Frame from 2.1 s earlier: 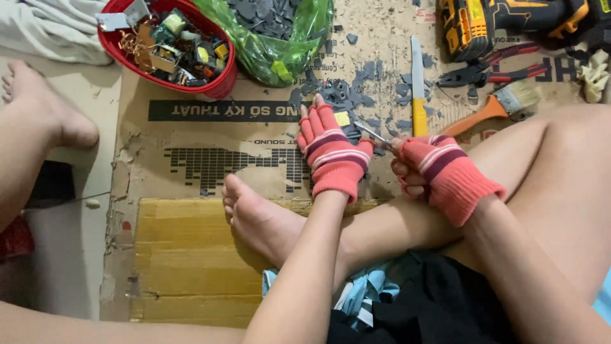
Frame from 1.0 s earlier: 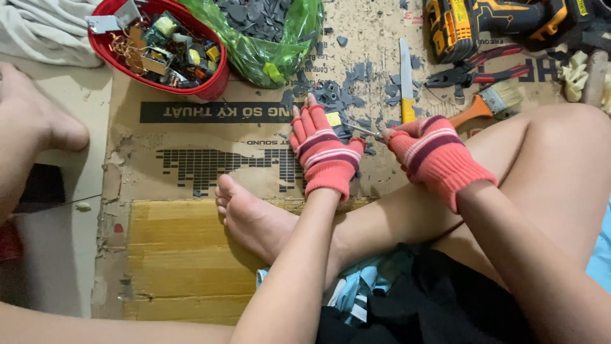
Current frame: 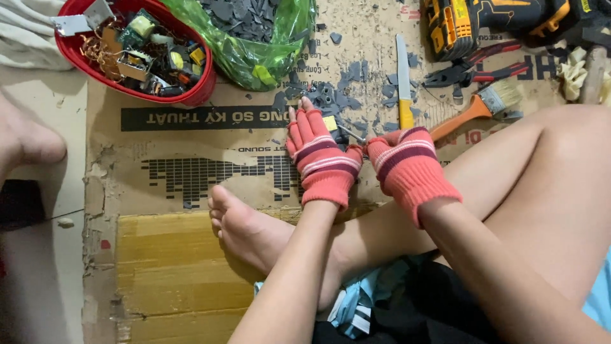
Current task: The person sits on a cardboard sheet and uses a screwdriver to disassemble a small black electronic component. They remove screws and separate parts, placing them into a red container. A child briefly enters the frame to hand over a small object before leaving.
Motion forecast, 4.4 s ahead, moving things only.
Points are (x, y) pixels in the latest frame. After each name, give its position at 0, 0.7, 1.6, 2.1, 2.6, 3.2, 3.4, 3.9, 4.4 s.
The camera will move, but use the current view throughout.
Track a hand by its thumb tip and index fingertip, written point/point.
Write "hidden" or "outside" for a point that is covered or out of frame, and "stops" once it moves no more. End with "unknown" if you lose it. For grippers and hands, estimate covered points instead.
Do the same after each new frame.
screwdriver with amber handle: (365, 142) hidden (362, 148) (360, 144) (383, 140) (367, 131) (364, 134) (346, 145) (347, 138)
black electronic component with yellow block: (329, 121) (341, 142) (472, 185) (472, 185) (405, 144) (368, 127) (364, 114) (345, 109) (335, 107)
left hand: (357, 147)/(306, 98) (356, 145)/(305, 97) (347, 114)/(337, 113) outside (351, 152)/(303, 109) (347, 144)/(296, 98) (344, 145)/(296, 99) stops
right hand: (376, 161)/(369, 147) (371, 156)/(371, 144) (359, 152)/(357, 140) (360, 151)/(361, 146) (393, 153)/(385, 132) (383, 139)/(378, 152) (375, 143)/(366, 150) (349, 149)/(351, 152) (357, 138)/(357, 156)

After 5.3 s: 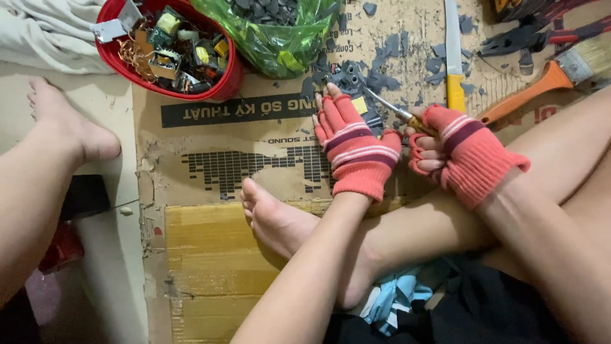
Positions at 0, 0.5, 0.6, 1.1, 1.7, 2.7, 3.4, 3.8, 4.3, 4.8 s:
screwdriver with amber handle: (405, 116) (405, 109) (402, 106) (392, 110) (387, 115) (390, 112) (414, 97) (404, 89) (393, 93) (397, 98)
black electronic component with yellow block: (360, 105) (370, 104) (370, 104) (357, 97) (346, 97) (341, 91) (348, 92) (347, 92) (330, 88) (318, 88)
left hand: (391, 130)/(329, 86) (391, 130)/(330, 88) (391, 129)/(329, 86) (386, 131)/(329, 85) (386, 123)/(328, 88) (383, 115)/(323, 90) (391, 133)/(326, 90) (390, 132)/(326, 89) (389, 133)/(326, 90) (383, 134)/(325, 93)
right hand: (419, 115)/(423, 122) (417, 109)/(419, 132) (414, 109)/(420, 129) (411, 121)/(404, 125) (387, 122)/(405, 135) (389, 116)/(409, 125) (426, 97)/(429, 119) (410, 84)/(423, 111) (408, 91)/(415, 119) (400, 89)/(413, 101)

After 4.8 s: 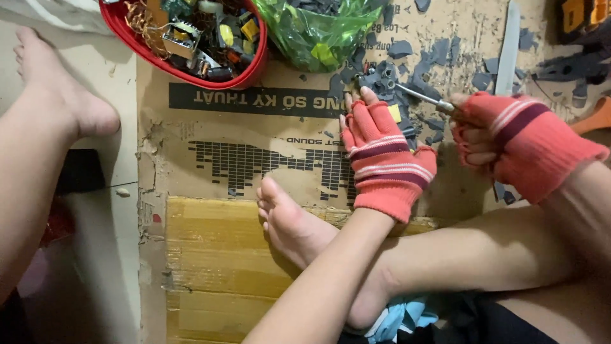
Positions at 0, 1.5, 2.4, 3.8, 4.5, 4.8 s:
screwdriver with amber handle: (446, 107) (443, 78) (445, 106) (430, 122) (425, 59) (397, 51)
left hand: (421, 145)/(365, 90) (427, 139)/(363, 86) (415, 146)/(367, 85) (407, 151)/(366, 91) stops
right hand: (451, 97)/(467, 114) (457, 75)/(475, 84) (453, 104)/(463, 125) (436, 111)/(430, 132) (413, 108)/(431, 65) (409, 101)/(404, 45)

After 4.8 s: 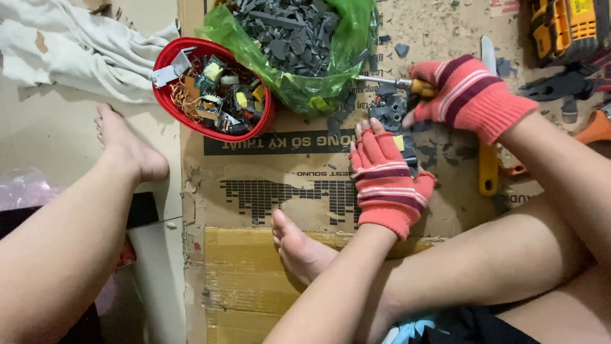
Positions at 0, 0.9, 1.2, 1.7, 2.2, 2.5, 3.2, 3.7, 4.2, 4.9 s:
screwdriver with amber handle: (405, 84) (416, 79) (435, 38) (493, 106) (451, 96) (456, 90) (444, 88) (444, 106) (441, 116) (448, 125)
black electronic component with yellow block: (398, 140) (398, 140) (397, 140) (420, 131) (444, 117) (446, 114) (450, 112) (448, 114) stops
left hand: (424, 171)/(375, 121) (424, 173)/(373, 122) (425, 172)/(373, 122) (453, 159)/(386, 109) (476, 153)/(413, 105) (478, 151)/(413, 104) (483, 150)/(416, 105) (483, 151)/(415, 105) (480, 150)/(417, 108) (468, 123)/(423, 106)
right hand: (421, 126)/(411, 78) (421, 99)/(412, 89) (425, 63)/(425, 51) (499, 123)/(489, 99) (460, 105)/(479, 89) (468, 100)/(489, 92) (454, 96)/(487, 74) (465, 117)/(470, 109) (458, 121)/(472, 114) (453, 145)/(466, 146)

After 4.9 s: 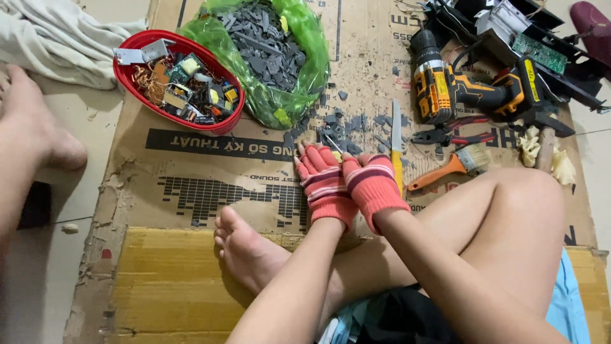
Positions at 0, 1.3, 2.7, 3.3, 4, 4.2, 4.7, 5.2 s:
screwdriver with amber handle: (342, 154) (362, 131) (355, 108) (347, 102) (352, 125) (348, 129) (340, 122) (342, 127)
left hand: (349, 158)/(323, 144) (360, 184)/(323, 146) (360, 175)/(322, 141) (365, 173)/(323, 146) (357, 174)/(319, 140) (357, 172)/(320, 140) (357, 171)/(319, 138) (355, 177)/(320, 141)
right hand: (348, 163)/(349, 171) (368, 135)/(370, 130) (363, 105)/(361, 104) (352, 94)/(357, 88) (362, 129)/(361, 123) (355, 135)/(356, 131) (342, 126)/(348, 126) (358, 110)/(366, 124)

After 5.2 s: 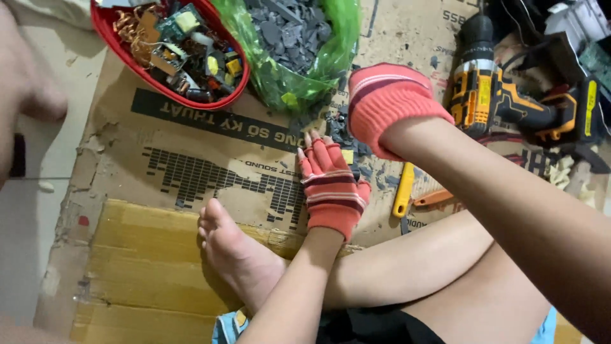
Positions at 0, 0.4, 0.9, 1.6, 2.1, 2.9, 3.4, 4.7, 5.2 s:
screwdriver with amber handle: (358, 130) (359, 136) hidden hidden (395, 157) hidden hidden hidden (438, 236)
left hand: (361, 185)/(330, 138) (363, 185)/(330, 137) (359, 188)/(326, 140) (359, 183)/(330, 141) (361, 190)/(330, 148) (397, 133)/(354, 108) (388, 143)/(363, 131) (314, 249)/(339, 220) (330, 202)/(364, 166)
right hand: (383, 119)/(387, 139) (399, 166)/(398, 159) (366, 127)/(391, 144) (373, 125)/(384, 130) (384, 174)/(390, 166) (403, 183)/(430, 152) (369, 191)/(385, 154) (457, 151)/(439, 112) (356, 160)/(361, 125)

